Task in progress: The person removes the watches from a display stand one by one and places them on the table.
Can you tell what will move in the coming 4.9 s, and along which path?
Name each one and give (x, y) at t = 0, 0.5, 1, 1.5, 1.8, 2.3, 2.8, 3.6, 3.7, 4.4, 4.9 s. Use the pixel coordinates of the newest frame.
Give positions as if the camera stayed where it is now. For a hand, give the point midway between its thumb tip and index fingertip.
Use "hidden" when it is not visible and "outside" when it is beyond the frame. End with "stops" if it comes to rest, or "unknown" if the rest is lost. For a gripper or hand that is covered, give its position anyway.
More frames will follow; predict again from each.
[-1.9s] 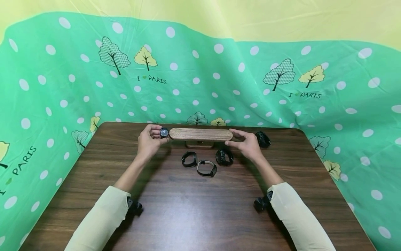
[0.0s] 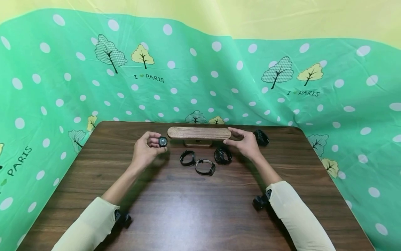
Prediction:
black square-faced watch: (163, 142) (165, 145) (168, 149) (170, 152) (170, 156) (173, 160) (178, 166) (182, 173) stops
left hand: (168, 144) (171, 147) (174, 151) (176, 155) (176, 157) (179, 161) (185, 168) (190, 174) stops

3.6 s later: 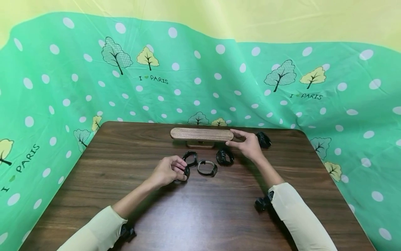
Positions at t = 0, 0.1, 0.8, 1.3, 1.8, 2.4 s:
left hand: (192, 174) (192, 175) (193, 176) (193, 175) (190, 171) (181, 164)
right hand: (235, 137) (235, 137) (235, 137) (235, 136) (238, 137) (245, 144)

